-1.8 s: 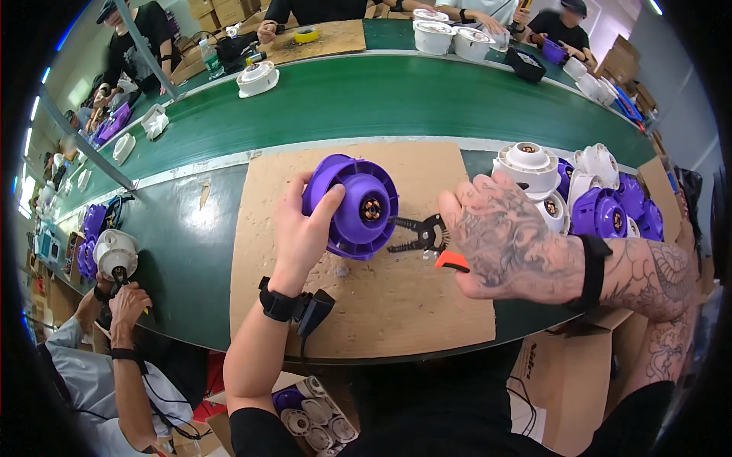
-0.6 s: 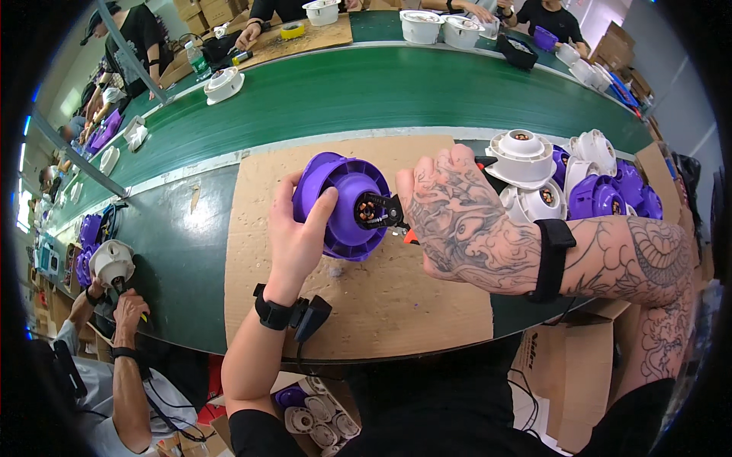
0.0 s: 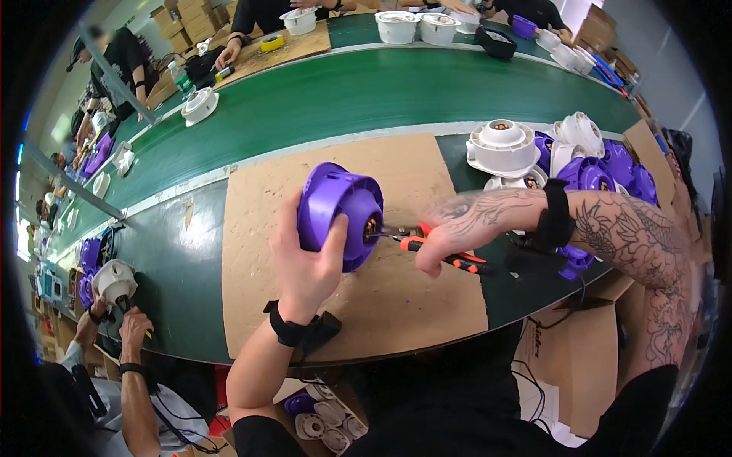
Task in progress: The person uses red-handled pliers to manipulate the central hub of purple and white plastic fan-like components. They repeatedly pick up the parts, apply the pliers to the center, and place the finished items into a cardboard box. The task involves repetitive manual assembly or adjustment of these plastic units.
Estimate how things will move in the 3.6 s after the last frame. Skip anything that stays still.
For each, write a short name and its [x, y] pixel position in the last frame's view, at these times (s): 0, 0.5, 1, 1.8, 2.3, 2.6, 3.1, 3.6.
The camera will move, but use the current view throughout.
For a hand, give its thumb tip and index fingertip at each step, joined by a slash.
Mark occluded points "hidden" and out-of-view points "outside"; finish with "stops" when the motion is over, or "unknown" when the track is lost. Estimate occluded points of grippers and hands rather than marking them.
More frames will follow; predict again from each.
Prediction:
red-handled pliers: [419, 238] [401, 235] [421, 253] [428, 235] [436, 236] [419, 240] [423, 237] [425, 241]
purple plastic fan housing: [341, 217] [326, 180] [332, 191] [380, 164] [375, 174] [372, 174] [374, 172] [395, 168]
small copper-coil motor stator: [372, 228] hidden hidden [400, 199] [399, 204] hidden hidden hidden
left hand: [340, 218]/[311, 188] [328, 231]/[283, 191] [331, 238]/[285, 187] [376, 203]/[330, 149] [367, 202]/[336, 156] [377, 201]/[343, 158] [378, 209]/[345, 162] [397, 195]/[369, 144]
right hand: [433, 273]/[455, 255] [408, 268]/[412, 245] [430, 277]/[423, 280] [433, 262]/[429, 259] [442, 263]/[438, 267] [426, 267]/[422, 253] [427, 268]/[429, 238] [433, 276]/[430, 248]

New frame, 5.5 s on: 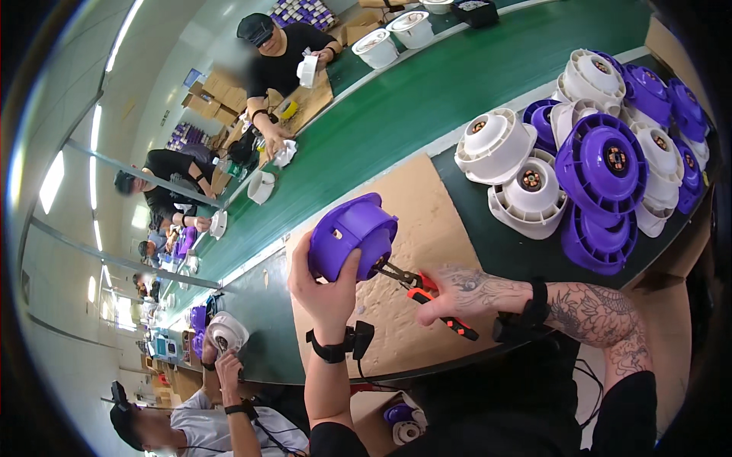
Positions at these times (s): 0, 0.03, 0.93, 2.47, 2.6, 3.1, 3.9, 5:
purple plastic fan housing: [352, 238] [352, 238] [356, 237] [355, 230] [346, 229] [355, 231] [356, 233] [370, 238]
left hand: [354, 250]/[313, 231] [352, 249]/[312, 231] [357, 246]/[319, 230] [355, 248]/[318, 227] [343, 257]/[314, 246] [349, 252]/[319, 232] [353, 259]/[319, 244] [363, 259]/[328, 234]
right hand: [422, 323]/[435, 301] [421, 323]/[435, 301] [414, 321]/[432, 298] [416, 313]/[431, 299] [414, 307]/[427, 309] [416, 303]/[431, 303] [410, 303]/[433, 304] [408, 301]/[430, 305]

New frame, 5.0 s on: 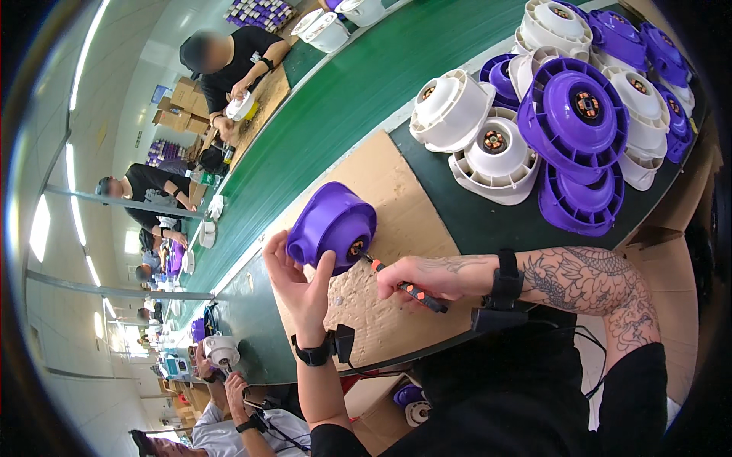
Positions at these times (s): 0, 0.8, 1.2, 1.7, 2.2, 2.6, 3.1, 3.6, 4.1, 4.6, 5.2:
red-handled pliers: [377, 266] [374, 273] [371, 260] [367, 317] [371, 289] [373, 284] [374, 284] [379, 284] [377, 275] [382, 277] [384, 279]
purple plastic fan housing: [332, 228] [317, 238] [315, 226] [264, 232] [316, 253] [321, 254] [319, 254] [321, 247] [307, 243] [313, 235] [313, 239]
small copper-coil motor stator: [357, 248] [344, 253] [343, 241] [287, 238] [336, 265] [344, 269] [345, 268] [349, 263] [338, 256] [343, 256] [344, 259]
left hand: [327, 251]/[289, 231] [312, 262]/[278, 254] [306, 248]/[272, 237] [258, 232]/[232, 229] [307, 245]/[284, 236] [317, 247]/[290, 236] [316, 250]/[288, 238] [325, 247]/[291, 228] [305, 260]/[262, 244] [311, 244]/[276, 238] [309, 249]/[280, 244]
right hand: [377, 290]/[401, 291] [379, 297]/[400, 296] [373, 282]/[396, 288] [375, 342]/[391, 337] [372, 307]/[399, 311] [372, 307]/[403, 309] [373, 306]/[391, 312] [379, 306]/[407, 306] [372, 295]/[397, 304] [382, 312]/[402, 297] [381, 315]/[405, 297]

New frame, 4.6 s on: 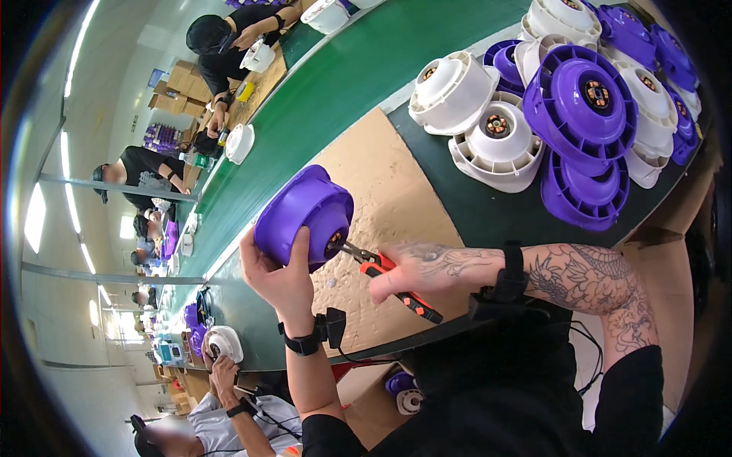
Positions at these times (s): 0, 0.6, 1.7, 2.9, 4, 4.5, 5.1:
left hand: [302, 228]/[267, 221] [300, 232]/[270, 227] [309, 252]/[260, 229] [310, 259]/[251, 235] [314, 250]/[263, 216] [306, 259]/[241, 236] [306, 252]/[257, 230]
right hand: [374, 301]/[395, 284] [374, 304]/[399, 285] [375, 292]/[401, 276] [383, 293]/[404, 275] [383, 304]/[404, 269] [380, 299]/[403, 286] [382, 300]/[401, 284]

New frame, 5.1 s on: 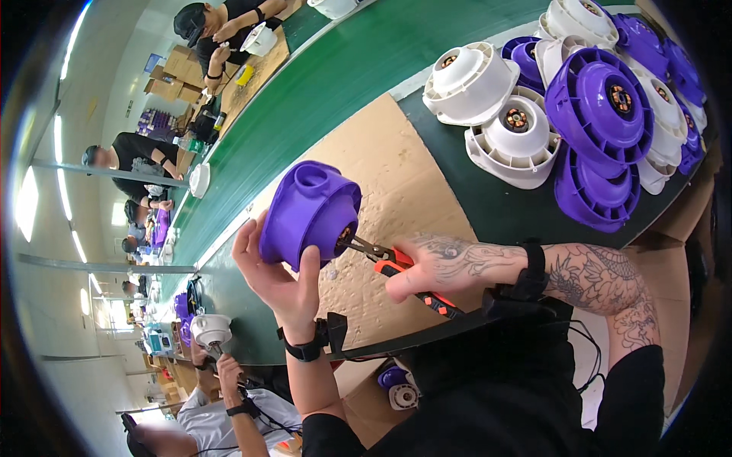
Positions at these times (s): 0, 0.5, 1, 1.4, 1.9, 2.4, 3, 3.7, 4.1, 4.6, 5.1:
red-handled pliers: [391, 259] [391, 255] [393, 259] [387, 259] [393, 274] [397, 271] [394, 272] [392, 267] [386, 255] [385, 239] [397, 240]
purple plastic fan housing: [310, 215] [313, 213] [293, 218] [289, 246] [314, 274] [326, 263] [326, 262] [309, 233] [312, 207] [309, 195] [284, 173]
small copper-coil motor stator: [345, 236] [347, 231] [331, 235] [296, 249] [338, 279] [356, 271] [356, 271] [342, 245] [341, 231] [337, 217] [347, 218]
left hand: [309, 244]/[256, 218] [313, 248]/[257, 221] [319, 260]/[260, 249] [254, 259]/[248, 242] [309, 250]/[297, 250] [336, 236]/[308, 238] [337, 235]/[308, 237] [302, 231]/[275, 222] [314, 205]/[269, 201] [311, 186]/[267, 186] [283, 166]/[250, 177]
right hand: [391, 297]/[410, 280] [389, 288]/[415, 278] [399, 298]/[409, 277] [402, 301]/[408, 254] [416, 298]/[409, 251] [420, 297]/[414, 251] [417, 292]/[411, 253] [392, 308]/[408, 282] [391, 292]/[406, 279] [392, 273]/[405, 275] [395, 270]/[416, 261]

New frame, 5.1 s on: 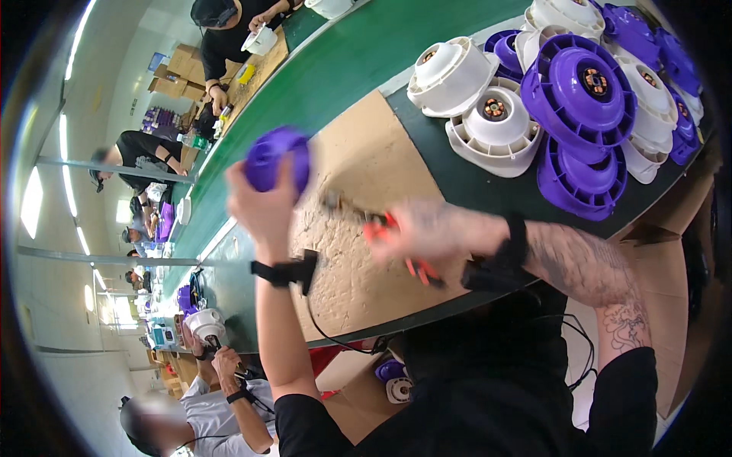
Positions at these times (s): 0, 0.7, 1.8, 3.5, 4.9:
red-handled pliers: [382, 226] [419, 231] [430, 225] [447, 208] [420, 192]
purple plastic fan housing: [279, 163] [329, 207] stops
small copper-coil motor stator: [332, 202] [339, 201] [298, 139] [223, 141] hidden
left hand: [278, 157]/[248, 167] [299, 190]/[286, 173] [306, 138]/[294, 130] [265, 193]/[269, 186] [463, 376]/[448, 377]
right hand: [380, 254]/[401, 247] [429, 264]/[428, 249] [452, 259]/[430, 242] [471, 237]/[439, 221] [425, 199]/[438, 200]

